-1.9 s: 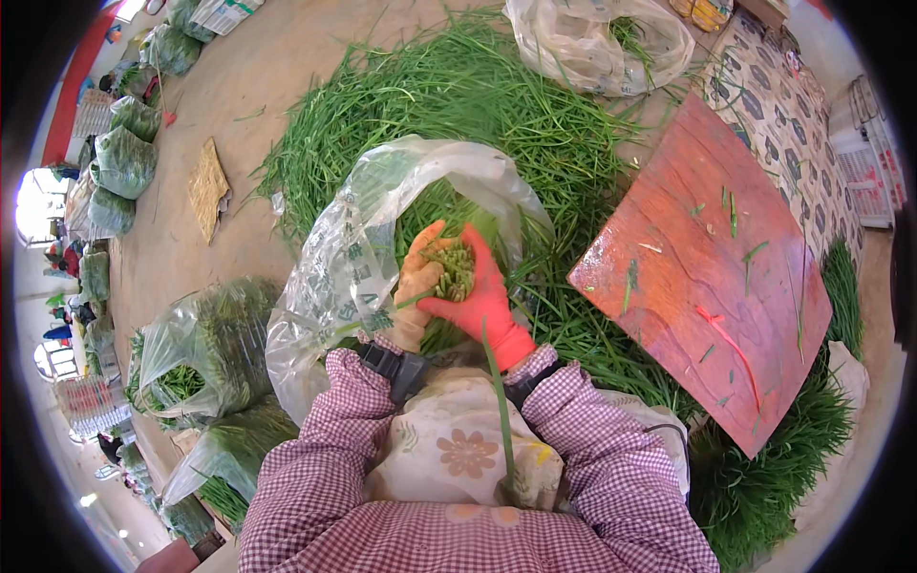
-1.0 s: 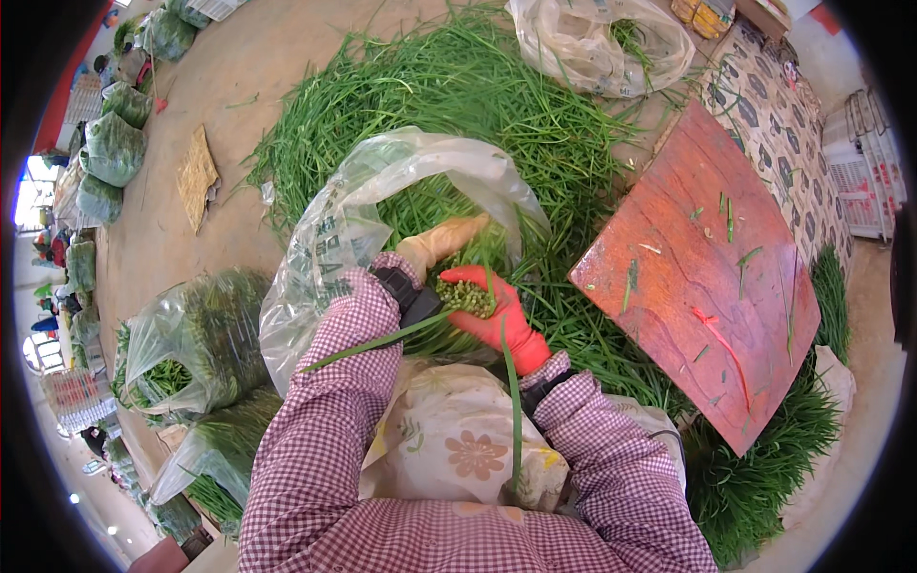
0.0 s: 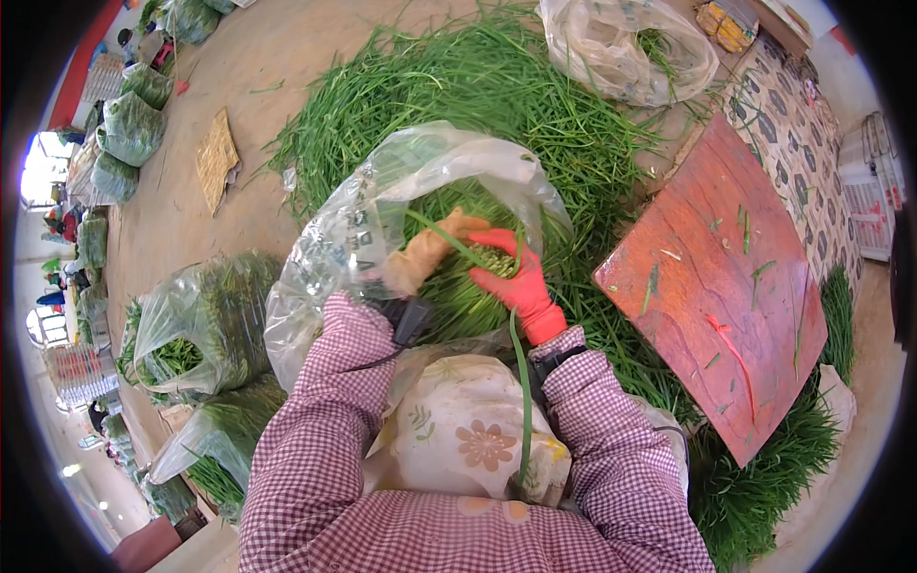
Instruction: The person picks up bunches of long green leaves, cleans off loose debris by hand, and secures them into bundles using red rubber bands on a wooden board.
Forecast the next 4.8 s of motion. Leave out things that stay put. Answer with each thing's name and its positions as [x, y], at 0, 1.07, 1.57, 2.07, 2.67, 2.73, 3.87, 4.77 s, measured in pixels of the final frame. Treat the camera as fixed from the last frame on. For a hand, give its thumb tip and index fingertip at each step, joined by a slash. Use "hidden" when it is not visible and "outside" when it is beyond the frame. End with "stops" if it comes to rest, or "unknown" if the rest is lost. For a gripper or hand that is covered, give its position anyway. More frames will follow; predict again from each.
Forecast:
bunch of long green chive leaves: [470, 284] [453, 293] [537, 329] [478, 430] [495, 533] [470, 524] [489, 484] hidden
left hand: [463, 230]/[481, 223] [307, 225]/[321, 205] [306, 332]/[368, 342] [354, 412]/[361, 453] [425, 507]/[491, 484] [422, 506]/[488, 483] outside/[508, 518] [801, 546]/[856, 437]
right hand: [473, 279]/[476, 241] [473, 251]/[478, 240] [576, 263]/[587, 246] [441, 535]/[408, 539] outside outside [512, 517]/[500, 445] [774, 532]/[851, 459]

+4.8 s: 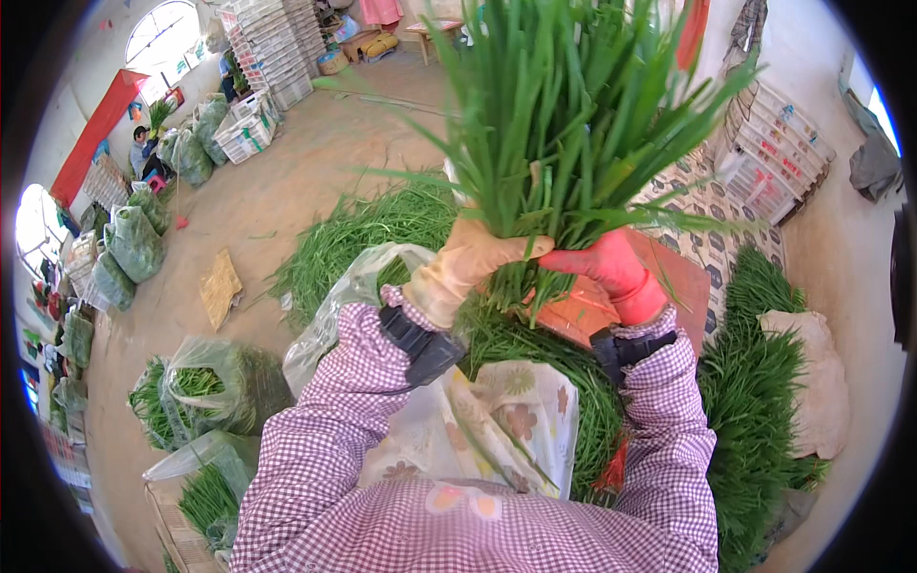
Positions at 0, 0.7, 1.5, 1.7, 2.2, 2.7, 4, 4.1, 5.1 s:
bunch of long green chive leaves: [562, 150] [542, 185] [403, 322] [389, 325] [384, 328] [362, 341] [389, 357] [386, 354] [381, 339]
left hand: [549, 243]/[543, 208] [550, 211]/[537, 183] [416, 334]/[408, 305] [403, 343]/[391, 311] [390, 344]/[392, 330] [379, 356]/[369, 318] [374, 354]/[385, 321] [375, 355]/[387, 323] [383, 343]/[381, 314]
right hand: [549, 266]/[542, 211] [543, 222]/[545, 196] [432, 378]/[409, 335] [410, 363]/[394, 326] [393, 347]/[393, 326] [374, 357]/[360, 303] [541, 357]/[537, 332] [517, 353]/[514, 316] [393, 354]/[386, 337]

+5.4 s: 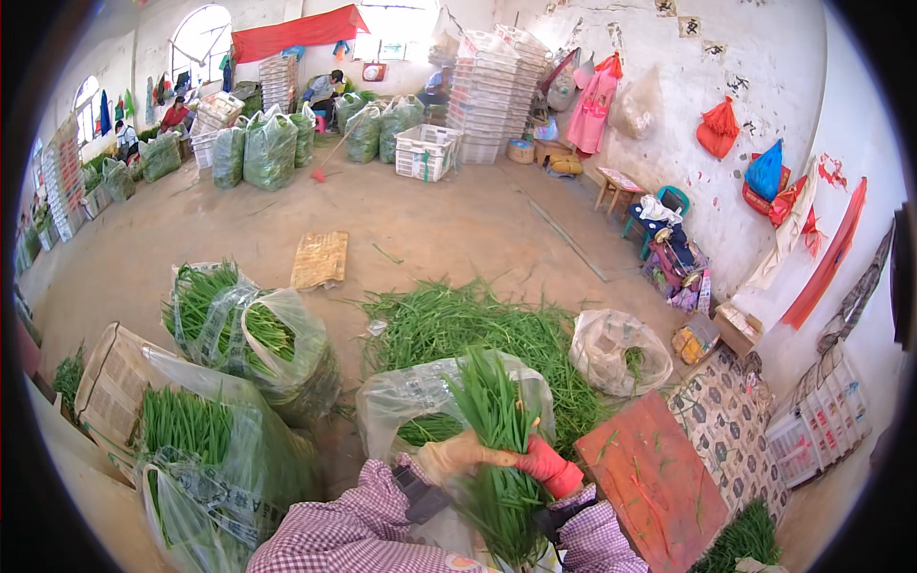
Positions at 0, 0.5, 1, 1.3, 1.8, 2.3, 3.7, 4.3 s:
bunch of long green chive leaves: [502, 444] [490, 441] [472, 443] [468, 445] [462, 446] [466, 444] [448, 442] [458, 442]
left hand: [515, 459]/[529, 410] [498, 435]/[506, 422] [414, 387]/[423, 385] [426, 389]/[431, 386] [419, 390]/[423, 383] [421, 395]/[431, 391] [401, 386]/[409, 383] [403, 388]/[414, 383]
right hand: [499, 461]/[494, 438] [523, 503]/[518, 462] [587, 507]/[581, 510] [533, 474]/[530, 473] [555, 495]/[557, 482] [599, 498]/[598, 488] [547, 501]/[551, 493] [586, 494]/[568, 501]

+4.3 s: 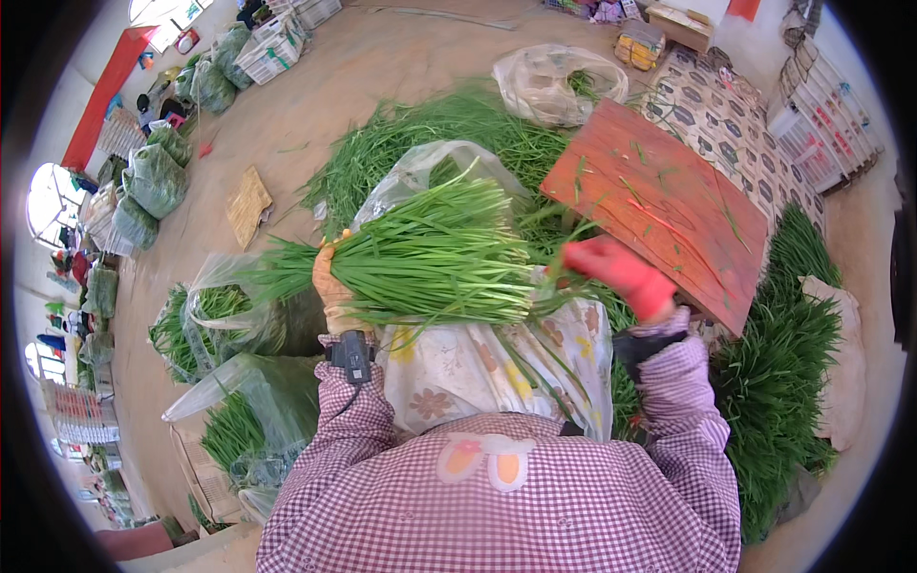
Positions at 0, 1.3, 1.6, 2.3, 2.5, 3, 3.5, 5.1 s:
bunch of long green chive leaves: [415, 261] [422, 259] [428, 258] [410, 277] [411, 275] [410, 290] [403, 294] hidden
left hand: [328, 250]/[336, 238] [365, 251]/[360, 239] [351, 251]/[360, 240] [320, 259]/[330, 247] [322, 258]/[332, 246] [324, 260]/[329, 249] [306, 271]/[304, 264] unknown
right hand: [565, 247]/[558, 263] [592, 298]/[591, 285] [511, 298]/[510, 269] [574, 284]/[557, 271] [503, 285]/[503, 262] [548, 290]/[553, 262] [514, 276]/[513, 265] [566, 271]/[563, 282]

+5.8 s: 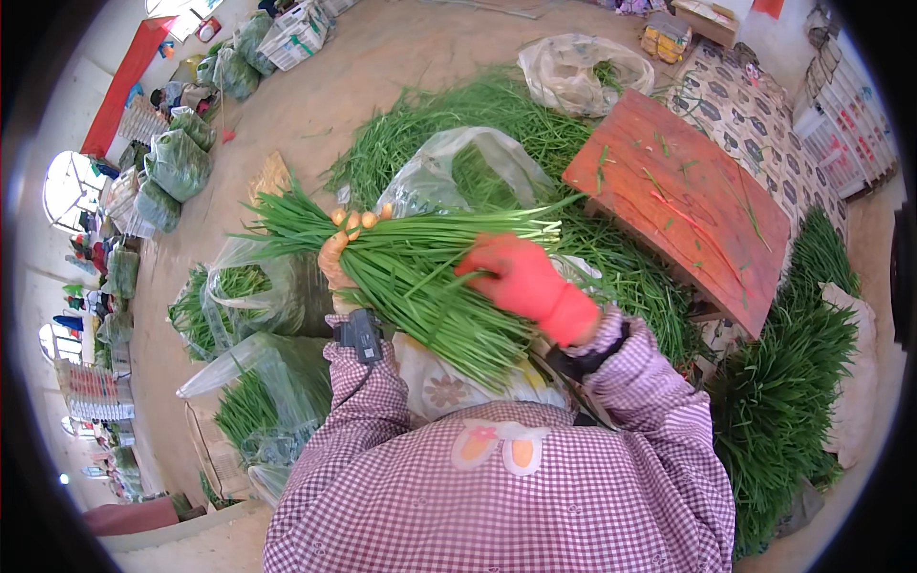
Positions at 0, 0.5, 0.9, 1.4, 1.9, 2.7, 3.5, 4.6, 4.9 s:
bunch of long green chive leaves: [415, 275] [420, 279] [435, 278] [430, 277] [421, 270] [434, 252] [435, 247] [438, 234] [439, 237]
left hand: [345, 235]/[341, 220] [332, 252]/[329, 239] [336, 261]/[332, 242] [336, 225]/[336, 211] [333, 229]/[334, 215] [338, 235]/[350, 234] [347, 234]/[357, 229] [380, 237]/[377, 230] [374, 236]/[374, 229]
right hand: [475, 281]/[467, 272] [617, 306]/[618, 287] [586, 273]/[586, 268] [530, 262]/[512, 273] [584, 233]/[568, 241] [525, 241]/[515, 237] [581, 245]/[581, 244] [602, 204]/[586, 192] [561, 212]/[546, 216]

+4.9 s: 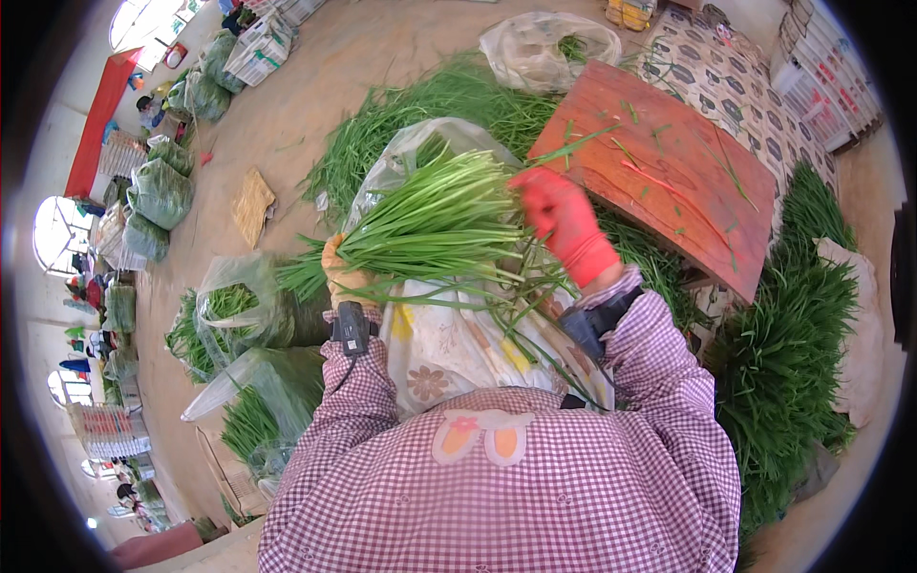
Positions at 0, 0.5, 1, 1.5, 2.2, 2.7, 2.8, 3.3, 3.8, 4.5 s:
bunch of long green chive leaves: [413, 232] [414, 228] [418, 225] [396, 269] [384, 266] [379, 260] [378, 262] [379, 264] [367, 261] [366, 266]
left hand: [348, 240]/[348, 232] [342, 246]/[353, 235] [347, 244]/[354, 235] [301, 246]/[313, 243] [282, 240]/[283, 226] [281, 236]/[284, 229] [285, 232]/[287, 220] [283, 243]/[283, 230] [259, 251]/[255, 240] [248, 271]/[247, 248]
right hand: [524, 193]/[511, 199] [519, 231]/[507, 233] [541, 232]/[536, 214] [547, 252]/[538, 251] [492, 234]/[487, 228] [486, 317]/[486, 323] [466, 315]/[470, 308] [495, 301]/[495, 283] [544, 296]/[532, 288] [532, 217]/[528, 233]

